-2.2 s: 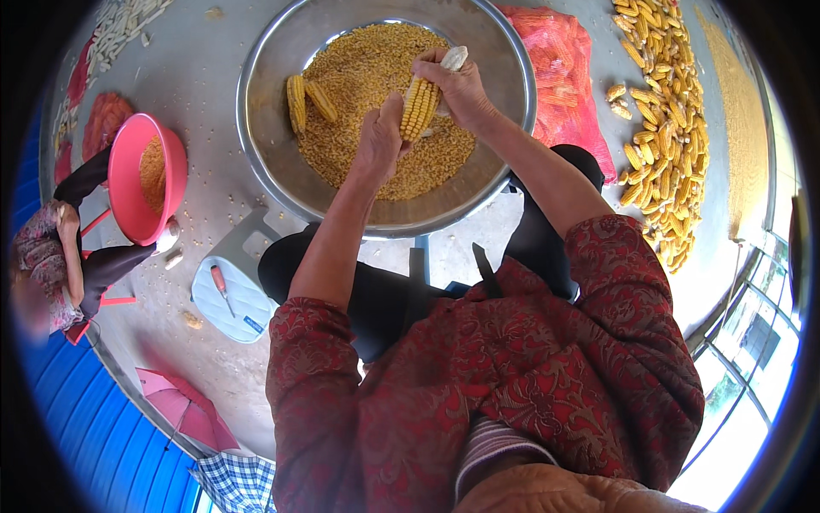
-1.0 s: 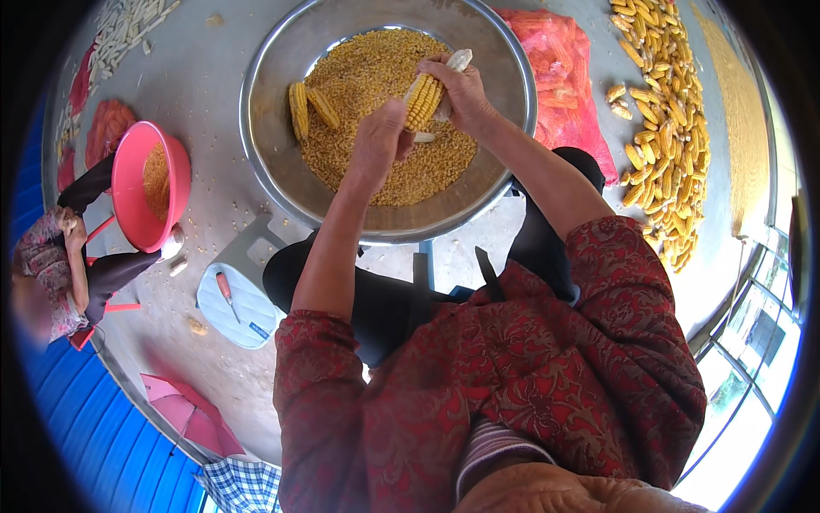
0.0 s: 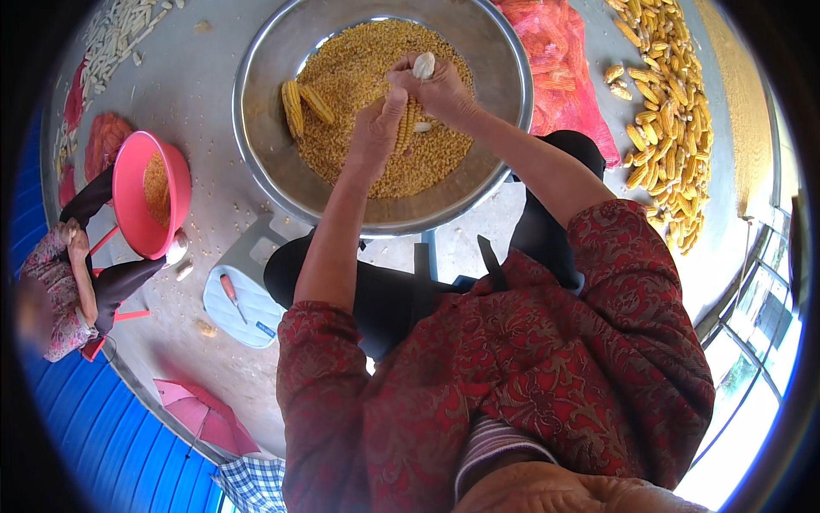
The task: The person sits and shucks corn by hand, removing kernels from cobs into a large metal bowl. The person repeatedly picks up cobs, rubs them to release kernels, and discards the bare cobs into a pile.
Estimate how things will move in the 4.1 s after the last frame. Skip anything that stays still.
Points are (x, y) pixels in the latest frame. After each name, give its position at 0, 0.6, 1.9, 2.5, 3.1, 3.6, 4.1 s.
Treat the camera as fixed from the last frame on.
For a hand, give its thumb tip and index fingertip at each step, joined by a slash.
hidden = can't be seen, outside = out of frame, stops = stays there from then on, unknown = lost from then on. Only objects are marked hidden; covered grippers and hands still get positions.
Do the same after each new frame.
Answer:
bare white corn cob: (424, 71) (424, 72) (439, 62) (420, 76) (420, 71) (427, 104) (438, 87)
ear of corn: (405, 122) (408, 120) (410, 102) (400, 121) (404, 116) (408, 133) (406, 98)
left hand: (392, 86)/(413, 110) (393, 88)/(416, 109) (386, 90)/(401, 109) (385, 91)/(407, 110) (392, 87)/(412, 110) (385, 103)/(402, 108) (412, 95)/(407, 106)
right hand: (393, 74)/(394, 75) (395, 77)/(403, 79) (410, 58)/(412, 66) (393, 78)/(404, 81) (393, 78)/(410, 96) (396, 100)/(405, 93) (411, 69)/(404, 63)

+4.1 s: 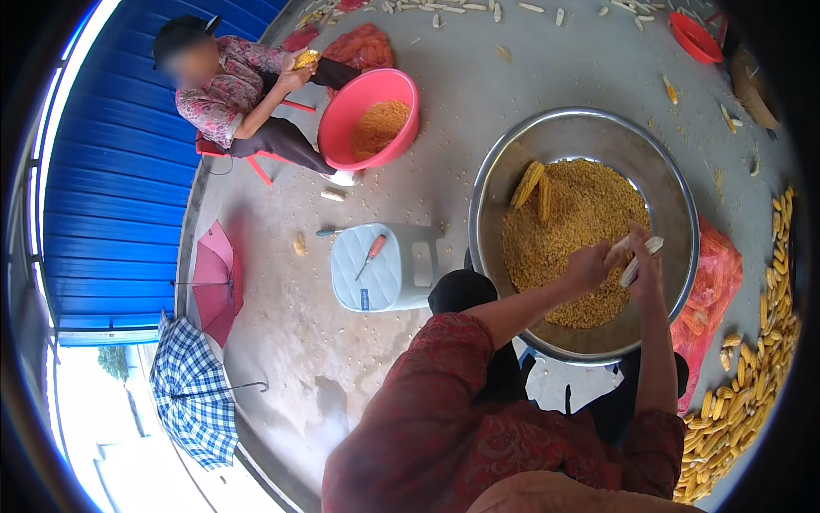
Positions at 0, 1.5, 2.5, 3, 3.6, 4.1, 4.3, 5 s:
bare white corn cob: (639, 262) (625, 265) (641, 243) (651, 253) (652, 246) (656, 254) (657, 258) (667, 253)
ear of corn: (616, 251) (604, 228) (617, 264) (618, 258) (615, 259) (621, 246) (618, 240) (588, 286)
left hand: (622, 253)/(611, 257) (620, 242)/(622, 234) (614, 249)/(619, 277) (613, 250)/(612, 266) (609, 248)/(617, 272) (611, 239)/(615, 251) (608, 238)/(615, 248) (590, 282)/(584, 289)
right hand: (635, 236)/(633, 228) (627, 233)/(618, 247) (627, 228)/(626, 242) (646, 225)/(634, 234) (637, 227)/(630, 243) (644, 231)/(637, 233) (652, 232)/(642, 234) (652, 239)/(653, 248)

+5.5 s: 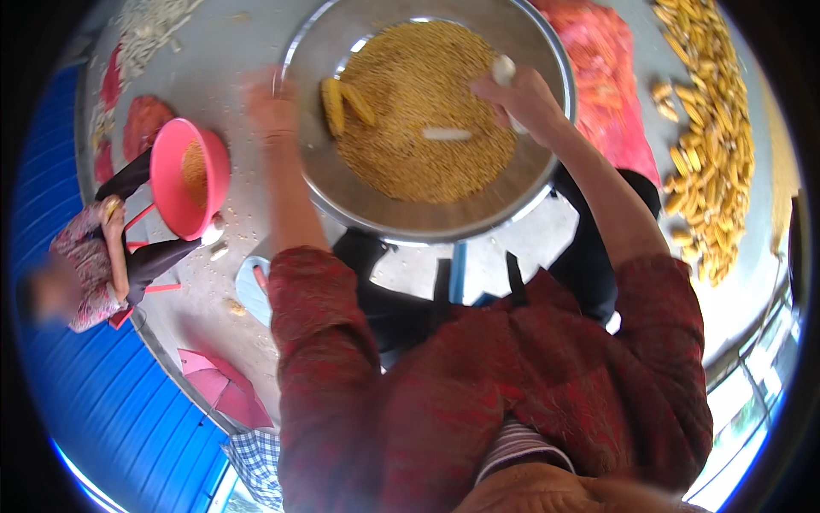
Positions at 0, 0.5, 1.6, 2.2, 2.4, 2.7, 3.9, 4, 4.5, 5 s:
bare white corn cob: (510, 92) (506, 113) (491, 81) (459, 132) (450, 118) (441, 102) (484, 100) stops
ear of corn: (357, 104) (349, 108) (475, 150) (434, 180) (443, 178) (450, 159) (450, 150) (453, 149) (456, 157) (463, 146)
left hand: (260, 79)/(268, 75) (361, 116)/(341, 123) (441, 118)/(504, 149) (455, 185)/(453, 184) (461, 190)/(449, 193) (456, 175)/(448, 175) (462, 180)/(458, 174) (469, 181)/(463, 175) (471, 184)/(469, 174) (464, 170)/(453, 154)
right hand: (474, 89)/(489, 97) (481, 124)/(492, 121) (463, 102)/(454, 87) (442, 159)/(439, 133) (428, 134)/(443, 122) (426, 118)/(446, 119) (455, 80)/(450, 97) (452, 83)/(450, 98) (453, 92)/(454, 101) (460, 80)/(476, 99)

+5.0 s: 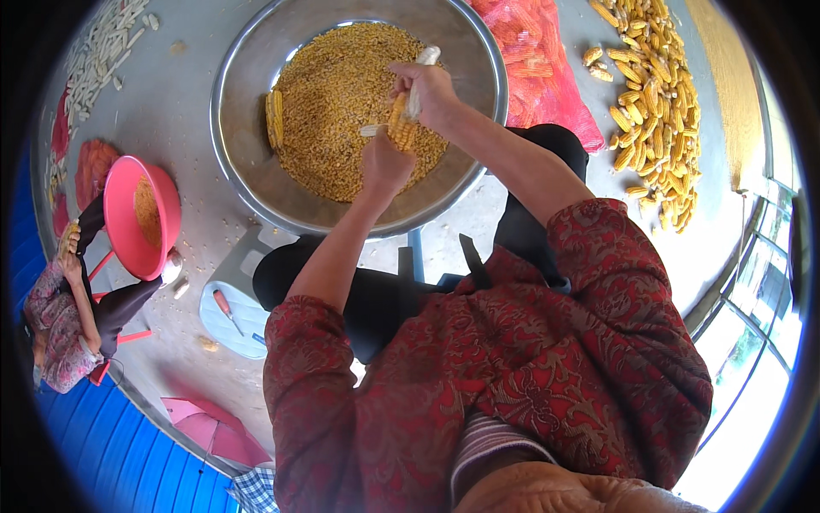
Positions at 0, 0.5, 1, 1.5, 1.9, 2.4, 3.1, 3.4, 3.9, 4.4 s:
bare white corn cob: (419, 80) (417, 80) (413, 79) (388, 101) (404, 95) (398, 90) (415, 86) (393, 84) (396, 74) (397, 75)
ear of corn: (401, 126) (396, 130) (389, 131) (399, 150) (408, 146) (389, 145) (390, 138) stops
left hand: (406, 152)/(394, 139) (413, 163)/(410, 155) (412, 145)/(407, 139) (415, 163)/(408, 159) (394, 166)/(391, 146) (405, 157)/(398, 160) (414, 147)/(407, 146) (396, 150)/(385, 137) (389, 147)/(378, 130) (415, 161)/(406, 143)
right hand: (392, 66)/(409, 80) (387, 71)/(393, 85) (378, 90)/(382, 89) (373, 113)/(395, 109) (385, 114)/(406, 123) (377, 110)/(384, 104) (382, 89)/(386, 95) (376, 103)/(402, 107) (380, 88)/(396, 99) (386, 94)/(403, 97)

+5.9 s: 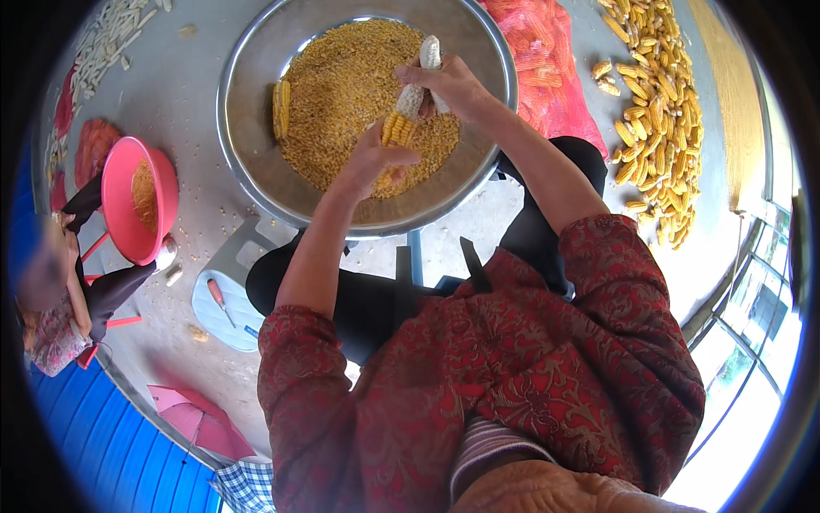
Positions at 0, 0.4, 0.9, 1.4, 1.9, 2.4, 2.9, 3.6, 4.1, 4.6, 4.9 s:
bare white corn cob: (434, 73) (438, 74) (421, 64) (424, 78) (429, 85) (425, 84) (426, 70) (400, 98) (428, 71) (441, 76) (426, 85)
ear of corn: (401, 123) (354, 93) (351, 98) (392, 133) (410, 125) (412, 124) (395, 134) (398, 134) (396, 122) (401, 104) (392, 133)
left hand: (416, 154)/(411, 140) (323, 96)/(329, 84) (365, 105)/(371, 95) (408, 140)/(415, 151) (409, 148)/(393, 134) (418, 157)/(407, 154) (416, 136)/(404, 155) (397, 153)/(390, 135) (418, 137)/(405, 132) (394, 102)/(397, 104) (376, 93)/(408, 120)
right hand: (400, 76)/(406, 81) (411, 73)/(407, 66) (386, 72)/(381, 57) (388, 94)/(387, 90) (401, 79)/(413, 86) (404, 98)/(414, 95) (394, 83)/(404, 85) (392, 114)/(412, 116) (397, 69)/(406, 84) (406, 73)/(409, 79) (391, 82)/(395, 89)

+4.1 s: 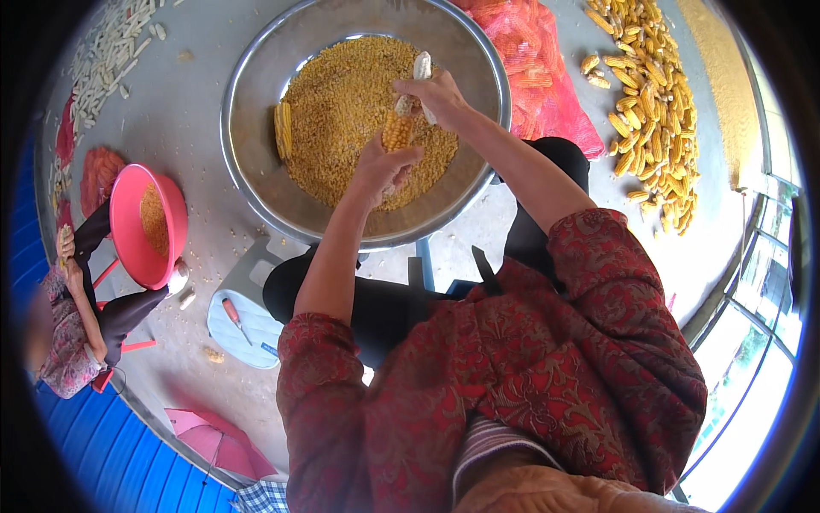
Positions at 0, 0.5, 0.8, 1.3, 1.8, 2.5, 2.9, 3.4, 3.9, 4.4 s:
bare white corn cob: (424, 83) (437, 87) (424, 96) (405, 99) (417, 78) (407, 94) (415, 87) (419, 79) (401, 85) (399, 93)
ear of corn: (398, 135) (402, 116) (396, 145) (391, 143) (393, 138) (391, 144) (388, 139) (383, 126) (389, 129) (389, 130)
left hand: (421, 147)/(408, 144) (396, 115)/(398, 117) (378, 108)/(410, 131) (362, 115)/(390, 132) (376, 110)/(407, 124) (369, 111)/(401, 132) (376, 111)/(404, 124) (408, 138)/(396, 123) (398, 140)/(378, 130) (401, 140)/(379, 128)
right hand: (395, 84)/(404, 97) (404, 87)/(407, 93) (391, 96)/(395, 103) (378, 116)/(390, 119) (391, 91)/(397, 102) (377, 99)/(389, 116) (383, 91)/(383, 99) (390, 81)/(381, 80) (374, 93)/(379, 92) (373, 104)/(379, 104)

